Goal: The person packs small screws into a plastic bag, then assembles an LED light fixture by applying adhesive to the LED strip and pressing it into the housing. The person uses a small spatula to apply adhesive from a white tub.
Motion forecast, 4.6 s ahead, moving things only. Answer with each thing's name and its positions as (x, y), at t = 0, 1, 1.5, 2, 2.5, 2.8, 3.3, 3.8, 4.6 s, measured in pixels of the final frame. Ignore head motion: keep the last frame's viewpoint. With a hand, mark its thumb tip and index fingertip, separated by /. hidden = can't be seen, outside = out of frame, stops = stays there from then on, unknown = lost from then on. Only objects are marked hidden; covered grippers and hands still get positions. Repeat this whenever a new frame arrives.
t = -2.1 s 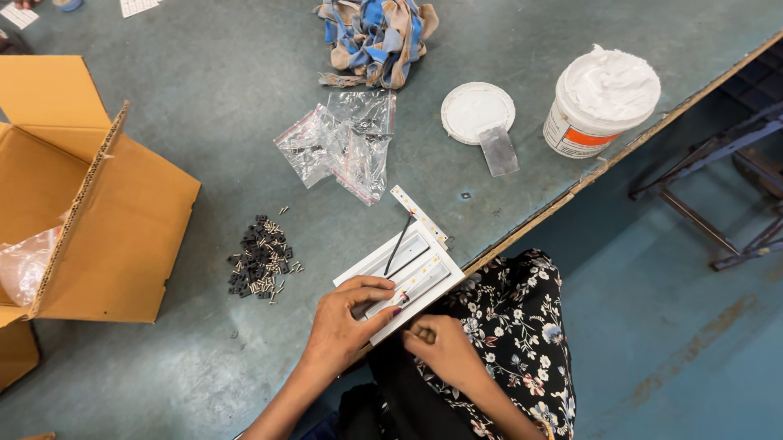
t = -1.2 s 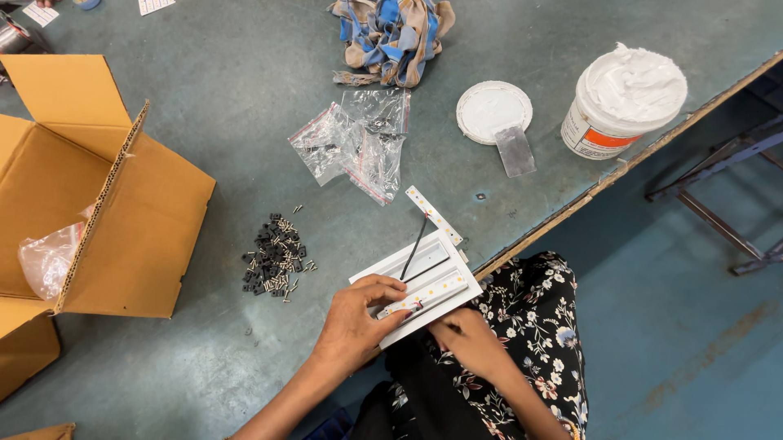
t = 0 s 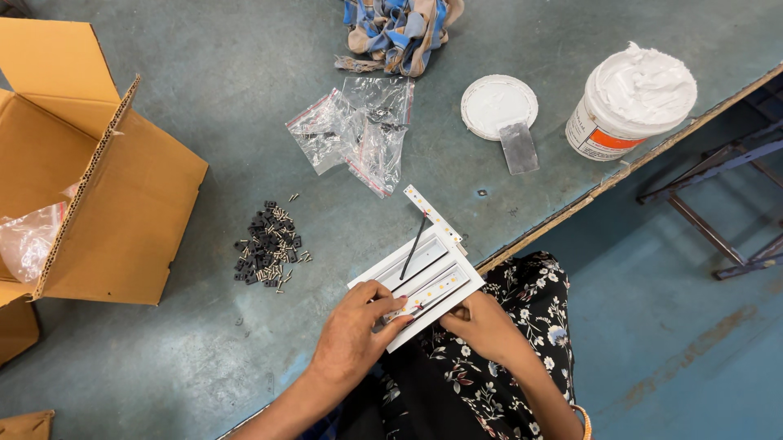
left hand: (408, 322)/(403, 303) (405, 322)/(409, 309) (410, 318)/(416, 304) (410, 319)/(418, 301) (411, 320)/(419, 301) (411, 319)/(417, 300) (410, 310)/(417, 291) (407, 309)/(419, 293) (398, 343)/(407, 307)
right hand: (442, 319)/(436, 311) (438, 327)/(435, 315) (428, 327)/(419, 321) (429, 331)/(421, 322) (432, 329)/(427, 317) (433, 325)/(427, 315) (431, 323)/(427, 321) (450, 309)/(450, 297) (445, 285)/(445, 268)

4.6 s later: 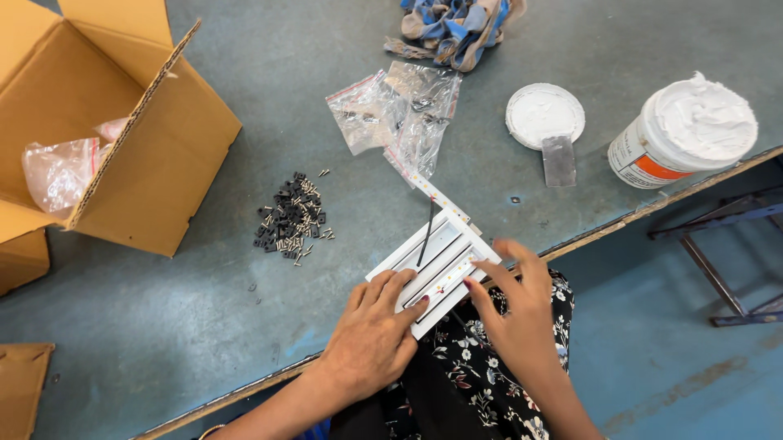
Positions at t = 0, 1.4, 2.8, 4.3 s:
white light fixture housing: (433, 269) (414, 257) (431, 255) (431, 256)
LED strip with black wire: (444, 284) (420, 269) (432, 269) (432, 271)
left hand: (409, 336)/(423, 301) (387, 269)/(400, 271) (397, 307)/(412, 278) (399, 306)/(412, 280)
right hand: (468, 286)/(469, 269) (463, 262)/(441, 249) (451, 250)/(420, 239) unknown

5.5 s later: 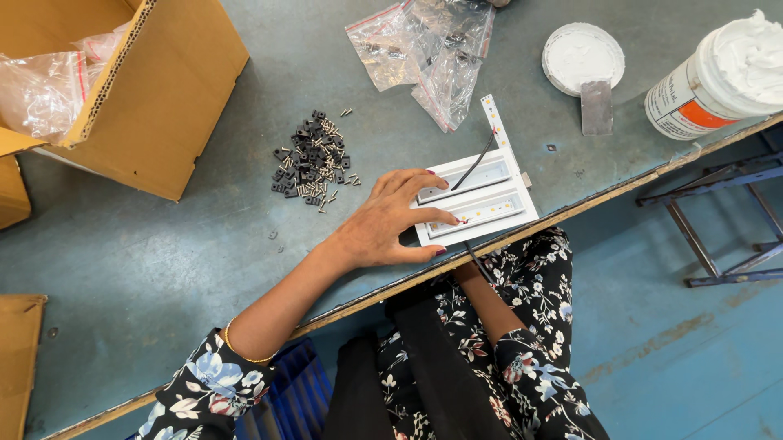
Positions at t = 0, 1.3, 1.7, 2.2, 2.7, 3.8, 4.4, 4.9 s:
left hand: (438, 255)/(453, 226) (440, 254)/(455, 225) (438, 255)/(456, 227) (440, 254)/(455, 226) (441, 255)/(457, 227) (440, 255)/(456, 224) (439, 233)/(457, 196) (428, 206)/(427, 159)

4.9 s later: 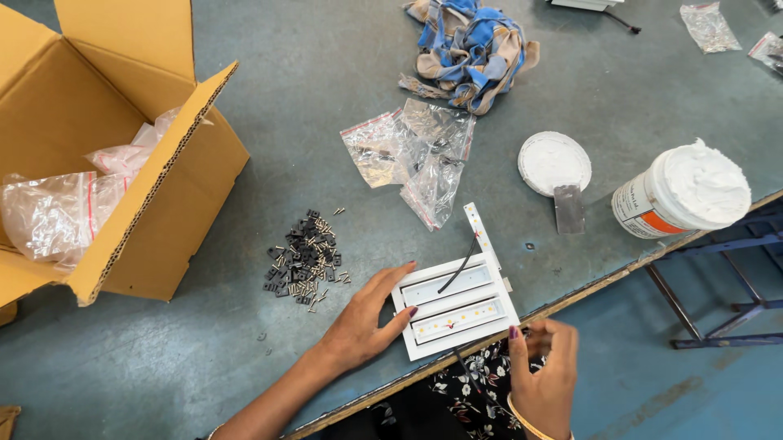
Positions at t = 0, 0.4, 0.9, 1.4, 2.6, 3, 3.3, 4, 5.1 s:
white light fixture housing: (454, 306) (479, 321) (499, 326) (460, 298) (466, 303) (460, 301) (454, 298) (480, 322) (472, 331)
LED strip with black wire: (458, 320) (498, 326) (470, 304) (442, 282) hidden (460, 285) (458, 281) hidden hidden
LED strip with black wire: (481, 233) (452, 244) (420, 309) (390, 342) (466, 290) (509, 255) (466, 269) (479, 310) (482, 312)
left hand: (413, 313)/(413, 265) (444, 364)/(444, 319) (448, 377)/(454, 352) (362, 364)/(362, 340) (464, 311)/(464, 283) (445, 342)/(410, 227) (444, 355)/(438, 251) (466, 365)/(477, 281) (450, 374)/(459, 295)
right hand: (512, 331)/(522, 323) (494, 336)/(521, 301) (449, 338)/(505, 272) (436, 341)/(419, 257) (470, 317)/(477, 302) (467, 307)/(481, 310) (482, 317)/(488, 310) (490, 351)/(496, 336) (506, 336)/(509, 320)

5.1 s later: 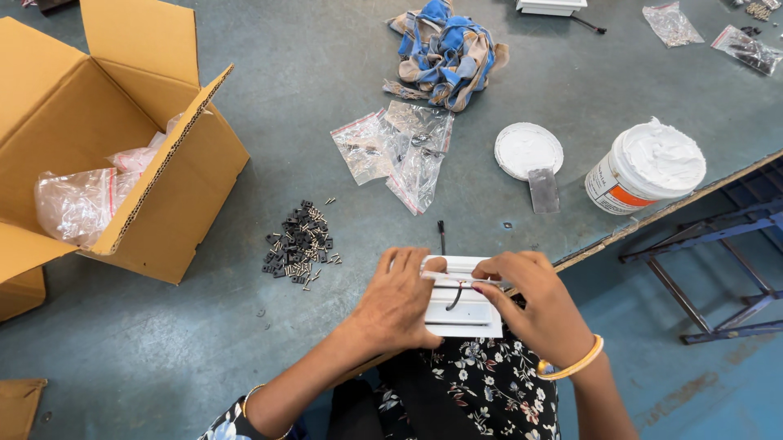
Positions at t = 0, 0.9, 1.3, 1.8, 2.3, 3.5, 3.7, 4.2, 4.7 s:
white light fixture housing: (453, 296) (448, 282) (447, 279) (445, 280) (446, 281) (441, 275) (442, 275) (435, 273) (431, 270)
LED strip with black wire: hidden hidden (453, 261) (448, 264) hidden (442, 259) (442, 259) (439, 259) (430, 254)
LED strip with black wire: (460, 277) (479, 271) (486, 272) (465, 251) (474, 265) (462, 272) (452, 270) (446, 271) (439, 278)
left hand: (435, 338)/(439, 263) (441, 321)/(435, 256) (443, 319)/(437, 251) (452, 329)/(438, 247) (440, 321)/(435, 240) (432, 309)/(432, 239) (427, 310)/(427, 249) (425, 279)/(435, 256) (419, 285)/(425, 272)
right hand: (478, 291)/(480, 277) (481, 277)/(464, 260) (493, 283)/(468, 265) (472, 260)/(466, 248) (489, 281)/(481, 267) (458, 279)/(461, 273) (461, 280)/(465, 277) (469, 267)/(458, 267) (470, 285)/(472, 275)

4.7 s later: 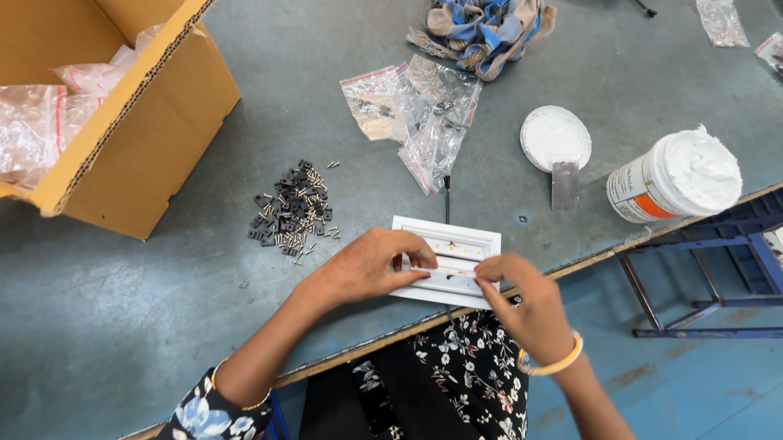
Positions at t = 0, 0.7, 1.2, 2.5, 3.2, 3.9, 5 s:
small flat metal spatula: (564, 186) (564, 186) (562, 185) (697, 174) (717, 171) (715, 180) (500, 285)
left hand: (426, 277)/(433, 263) (423, 284)/(427, 268) (419, 273)/(421, 280) (404, 269)/(409, 279) (406, 269)/(413, 275) (408, 269)/(414, 276) (418, 272)/(429, 278)
right hand: (480, 283)/(484, 273) (478, 305)/(477, 292) (549, 202)/(571, 189) (705, 174)/(714, 164) (728, 165)/(743, 135) (725, 176)/(737, 144) (523, 310)/(510, 291)

